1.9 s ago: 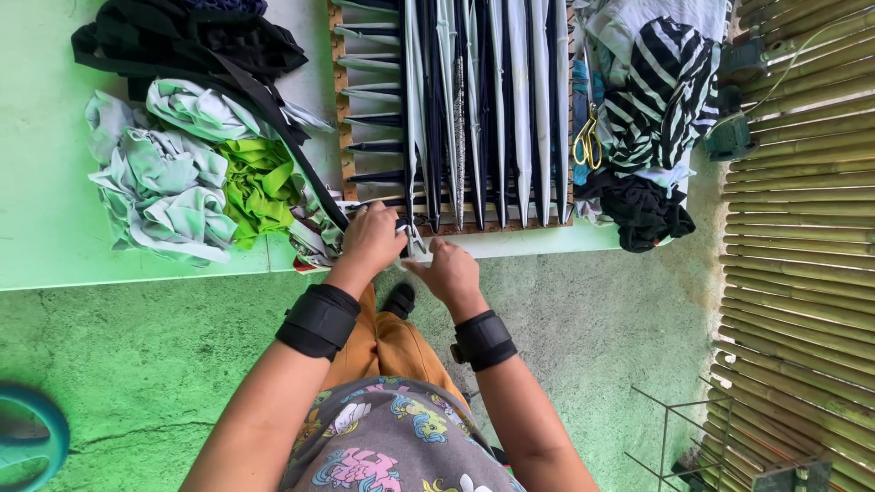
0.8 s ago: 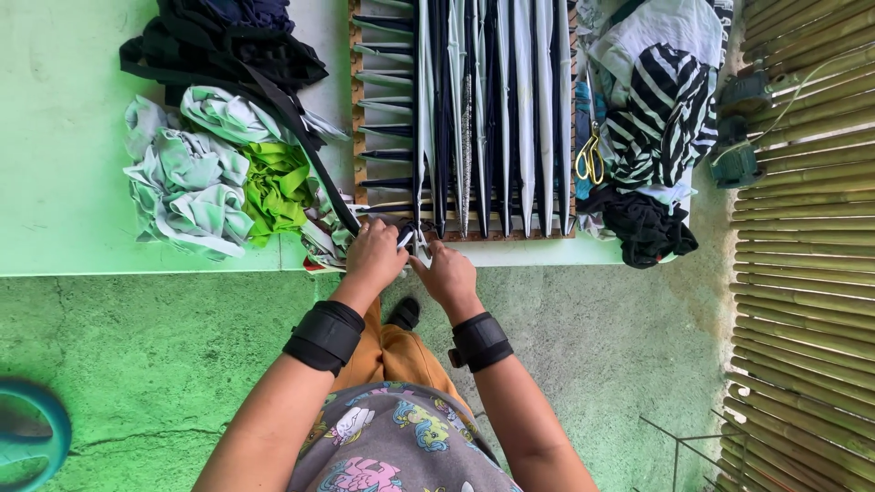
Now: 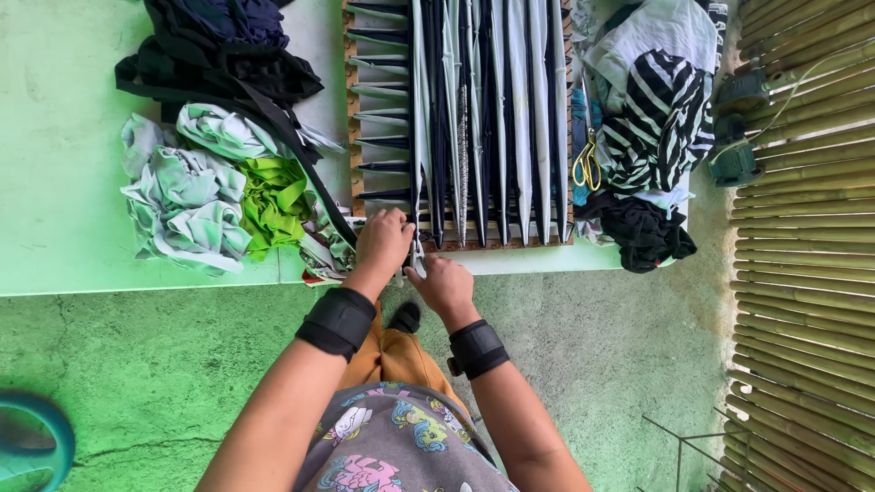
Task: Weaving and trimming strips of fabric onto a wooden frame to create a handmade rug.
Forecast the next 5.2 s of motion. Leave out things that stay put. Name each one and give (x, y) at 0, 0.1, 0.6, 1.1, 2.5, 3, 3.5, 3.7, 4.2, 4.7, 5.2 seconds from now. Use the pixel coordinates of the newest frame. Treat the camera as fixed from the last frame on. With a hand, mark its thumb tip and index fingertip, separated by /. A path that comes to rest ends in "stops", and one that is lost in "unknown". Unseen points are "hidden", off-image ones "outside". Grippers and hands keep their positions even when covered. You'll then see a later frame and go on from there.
white clothespin: (417, 258) (417, 259) (437, 267) (474, 207) (476, 218) stops
black fabric strip: (336, 219) (339, 220) (340, 219) (344, 216) (448, 181) (461, 242) (444, 260) (425, 276) (419, 266) stops
white fabric strip: (418, 180) (418, 181) (413, 176) (417, 177) (387, 162) (405, 209) (422, 244) stops
left hand: (414, 227)/(401, 224) (419, 223)/(406, 222) (416, 213)/(405, 218) (415, 210)/(414, 219) (381, 208)/(388, 214) (403, 247)/(410, 255) (424, 273)/(423, 276) (421, 267)/(416, 272) (432, 278)/(413, 276) (430, 280)/(415, 279) (425, 275)/(412, 281)
right hand: (406, 271)/(428, 272) (406, 272)/(428, 273) (433, 278)/(454, 286) (472, 194)/(494, 195) (456, 211)/(452, 214) (461, 269)/(454, 263) (447, 282)/(451, 280) (431, 310)/(432, 305) (425, 320)/(426, 317) (425, 320)/(420, 309) (427, 316)/(423, 306)

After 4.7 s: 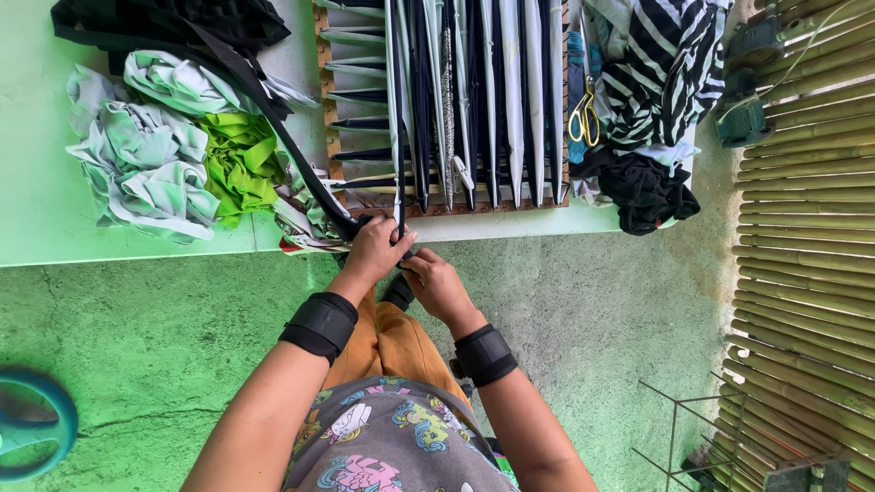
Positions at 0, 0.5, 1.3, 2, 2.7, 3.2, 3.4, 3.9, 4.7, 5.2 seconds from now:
white clothespin: (462, 172) (462, 172) (462, 172) (467, 176) (422, 231) (412, 226) (407, 209) stops
black fabric strip: (402, 219) (402, 218) (332, 203) (322, 188) (320, 186) (322, 188) (311, 174) (301, 89) outside outside
white fabric strip: (398, 191) (400, 191) (407, 165) (403, 147) (403, 156) (402, 167) (378, 206) (270, 46) outside outside
left hand: (414, 234)/(398, 234) (409, 229)/(396, 237) (386, 223)/(385, 226) (397, 194)/(385, 199) (398, 194)/(384, 195) (395, 209)/(384, 202) (378, 221)/(366, 218) (227, 47)/(223, 31) outside outside
right hand: (408, 275)/(403, 263) (410, 270)/(405, 260) (407, 217)/(403, 207) (456, 188)/(478, 179) (415, 240)/(437, 220) (394, 241)/(420, 220) (410, 237)/(424, 219) (377, 150)/(391, 111) outside outside

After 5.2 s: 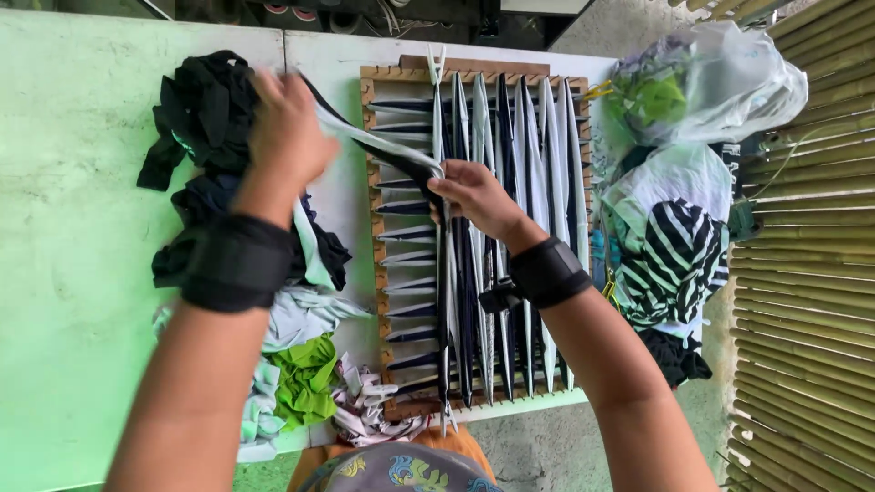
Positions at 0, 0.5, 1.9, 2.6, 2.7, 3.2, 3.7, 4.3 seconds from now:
black fabric strip: (403, 161) (408, 192) (406, 157) (415, 155) (416, 154) (414, 145) stops
white fabric strip: (390, 145) (409, 106) (421, 135) (422, 149) stops
left hand: (330, 141)/(294, 85) (422, 136)/(428, 148) (409, 67)/(409, 81) (397, 59)/(393, 73) (392, 58)/(395, 73) (378, 47)/(391, 32) (384, 75)/(391, 65) (390, 68)/(389, 55)
right hand: (432, 180)/(435, 191) (431, 114)/(425, 106) (417, 72)/(420, 59) (399, 77)/(410, 70) (403, 76)/(408, 69) (408, 71)/(405, 32) (405, 77)/(403, 26) (409, 75)/(404, 35)

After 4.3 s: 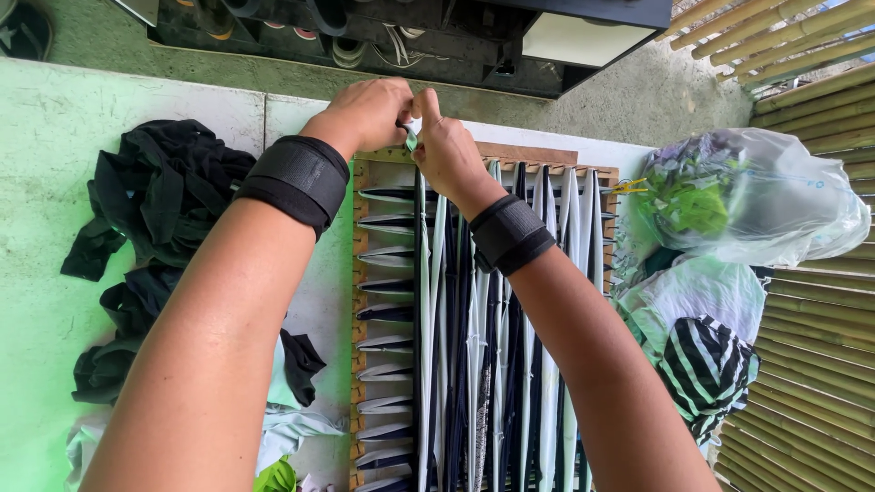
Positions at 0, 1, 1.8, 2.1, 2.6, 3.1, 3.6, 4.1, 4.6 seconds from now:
white clothespin: hidden (415, 140) (433, 122) (421, 144) (421, 150) (421, 150) (421, 150) (421, 150) hidden
black fabric strip: (418, 230) (423, 189) (423, 184) (423, 189) (392, 167) (406, 288) (388, 442) (411, 473) outside
white fabric strip: (425, 232) (377, 176) (378, 175) (378, 174) (395, 234) (416, 304) (401, 426) (494, 410) outside
left hand: (399, 137)/(398, 122) (407, 226)/(407, 219) (410, 226)/(412, 224) (411, 225)/(412, 220) (357, 168)/(343, 165) (398, 394)/(384, 369) outside/(376, 462) (347, 491)/(345, 467) outside
right hand: (421, 149)/(419, 108) (419, 148)/(421, 127) (429, 91)/(448, 98) (412, 117)/(430, 113) (435, 203)/(455, 188) (406, 340)/(391, 343) (409, 414)/(399, 395) (496, 437)/(491, 438) outside/(427, 465)

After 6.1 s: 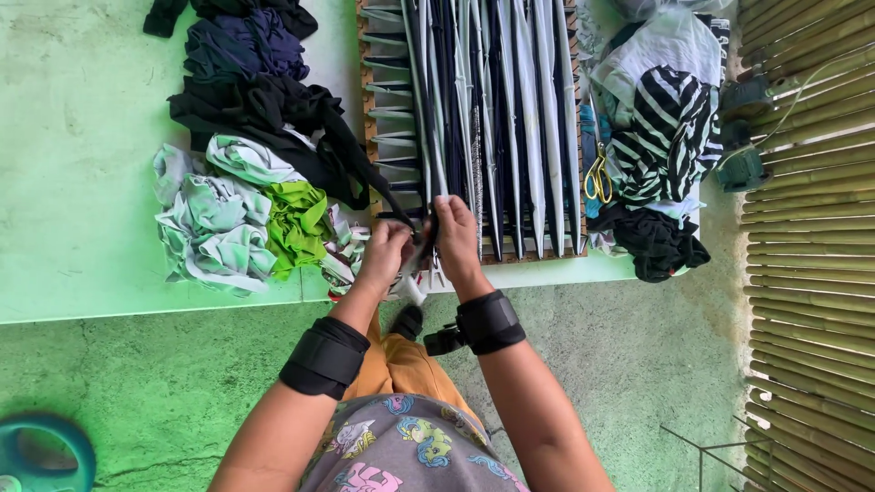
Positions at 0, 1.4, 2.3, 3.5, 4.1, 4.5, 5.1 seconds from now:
black fabric strip: (424, 239) (439, 284) (426, 302) (418, 306) (413, 267) (414, 260) (428, 264)
white fabric strip: (439, 178) (389, 202) (408, 243) (408, 247) stops
left hand: (405, 231)/(412, 233) (386, 233)/(397, 244) (415, 279)/(412, 287) (422, 283)/(410, 290) (416, 281)/(407, 287) (414, 284)/(413, 288) (410, 283)/(417, 284)
right hand: (439, 198)/(434, 211) (445, 313)/(435, 324) (429, 346)/(436, 348) (412, 340)/(433, 350) (419, 302)/(424, 287) (413, 283)/(421, 281) (427, 285)/(426, 283)

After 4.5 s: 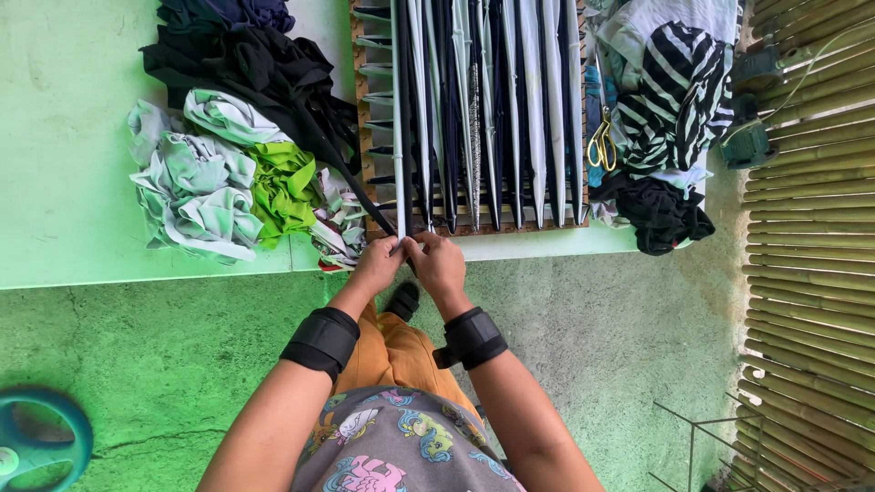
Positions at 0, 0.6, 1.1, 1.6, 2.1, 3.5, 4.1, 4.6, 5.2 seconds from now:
wooden peg loom frame: (470, 116) (470, 116) (470, 116) (470, 116) (470, 116) (470, 116) (468, 60) (460, 29) (483, 45)
white clothespin: (431, 240) (431, 240) (431, 240) hidden hidden (409, 248) (401, 221) stops
black fabric strip: (407, 219) (421, 221) (416, 258) (377, 226) (374, 216) (364, 196) (374, 234) stops
white fabric strip: (401, 205) (396, 207) (408, 218) (398, 212) (404, 198) (405, 188) (371, 208) stops
left hand: (407, 245)/(406, 249) (403, 242)/(410, 244) (415, 254)/(405, 260) (404, 249)/(399, 257) (386, 250)/(386, 255) (387, 224)/(386, 228) (366, 168)/(347, 144) (364, 166)/(348, 151) (361, 172)/(350, 164)
right hand: (405, 240)/(415, 240) (420, 242)/(419, 241) (410, 288)/(416, 293) (413, 254)/(405, 228) (406, 241)/(403, 236) (396, 261)/(421, 261) (551, 176)/(585, 169) (572, 155)/(583, 174) (587, 155)/(584, 184)

